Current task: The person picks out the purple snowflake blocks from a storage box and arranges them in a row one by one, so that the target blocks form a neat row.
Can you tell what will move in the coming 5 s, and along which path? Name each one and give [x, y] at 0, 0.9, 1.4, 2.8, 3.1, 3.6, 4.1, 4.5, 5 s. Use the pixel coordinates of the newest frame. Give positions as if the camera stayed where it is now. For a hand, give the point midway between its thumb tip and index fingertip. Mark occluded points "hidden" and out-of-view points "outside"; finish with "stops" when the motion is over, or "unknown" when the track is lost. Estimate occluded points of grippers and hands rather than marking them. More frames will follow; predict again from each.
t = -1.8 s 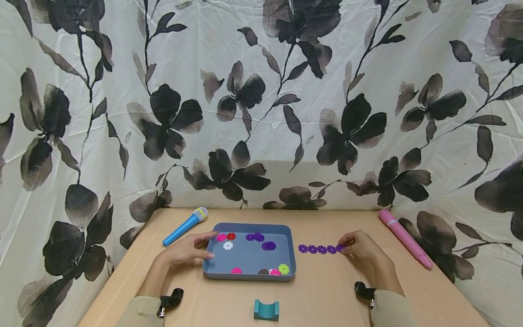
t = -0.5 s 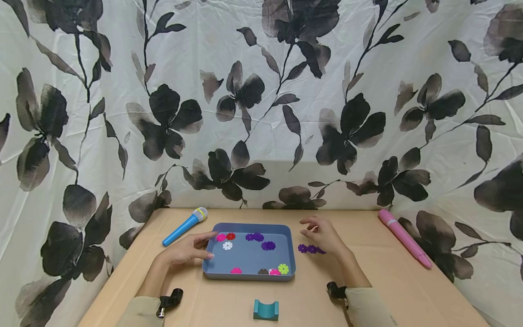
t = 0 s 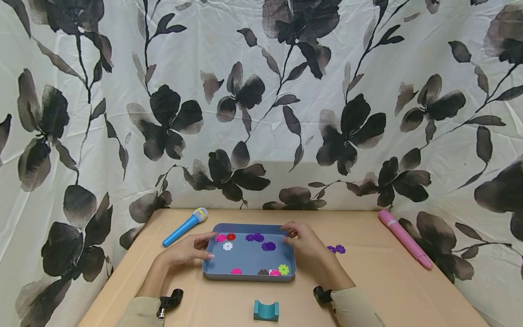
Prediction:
purple snowflake block: [271, 246] [271, 244] [270, 247] [288, 235] [296, 232] [313, 231] [325, 232] [333, 233] [348, 242]
right hand: [280, 237] [266, 246] [268, 252] [286, 237] [295, 233] [313, 232] [326, 232] [334, 235] [347, 245]

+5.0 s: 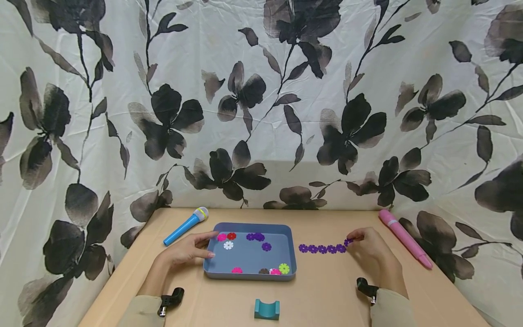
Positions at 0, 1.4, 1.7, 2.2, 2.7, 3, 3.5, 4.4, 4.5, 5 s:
right hand: [348, 244] [347, 238] [335, 223] [312, 217] [287, 224] [276, 231] [266, 241] [264, 253] [264, 253] [267, 250]

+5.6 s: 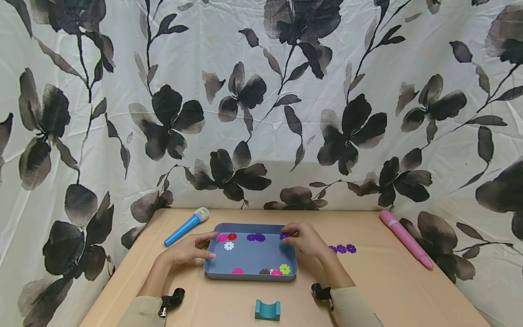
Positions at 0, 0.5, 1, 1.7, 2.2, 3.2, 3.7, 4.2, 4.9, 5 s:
purple snowflake block: [284, 236] [296, 228] [312, 224] [329, 227] [345, 235] [361, 246] stops
right hand: [280, 238] [294, 230] [311, 225] [330, 228] [346, 235] [361, 248] [360, 248] [352, 233] [319, 224] [314, 224]

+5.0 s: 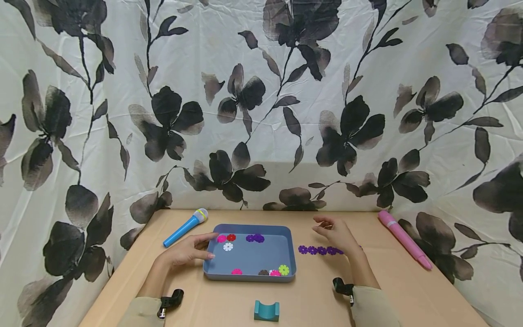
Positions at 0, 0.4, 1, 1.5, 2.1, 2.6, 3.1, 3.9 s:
purple snowflake block: [260, 239] [260, 239] [260, 239] [260, 239] [260, 239] [259, 239] [259, 242] [273, 243]
right hand: [312, 225] [294, 228] [277, 235] [269, 241] [255, 240] [255, 243] [256, 246] [270, 245]

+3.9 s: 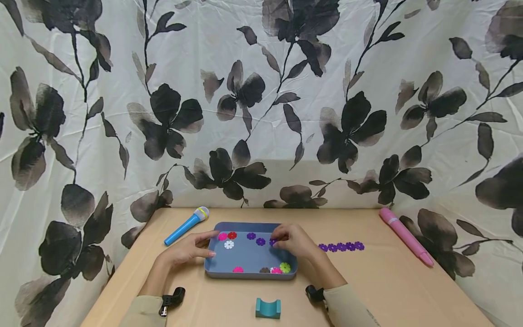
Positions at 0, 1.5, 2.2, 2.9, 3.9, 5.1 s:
purple snowflake block: [274, 242] [314, 222] [338, 220] [367, 238] [368, 244] hidden
right hand: [271, 243] [313, 224] [339, 221] [367, 240] [370, 246] [333, 219]

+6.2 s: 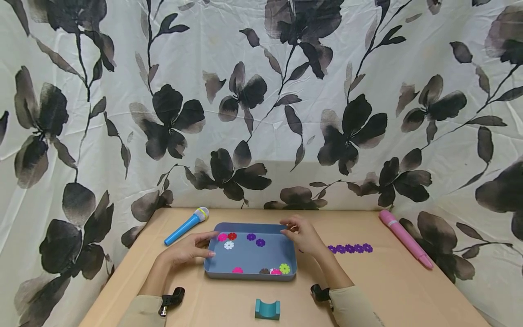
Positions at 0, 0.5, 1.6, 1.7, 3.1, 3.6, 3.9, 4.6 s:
purple snowflake block: [261, 243] [261, 243] [262, 244] [262, 244] [281, 235] [299, 231] [311, 227] [339, 225]
right hand: [279, 230] [264, 237] [259, 246] [258, 246] [279, 236] [299, 232] [310, 229] [340, 224]

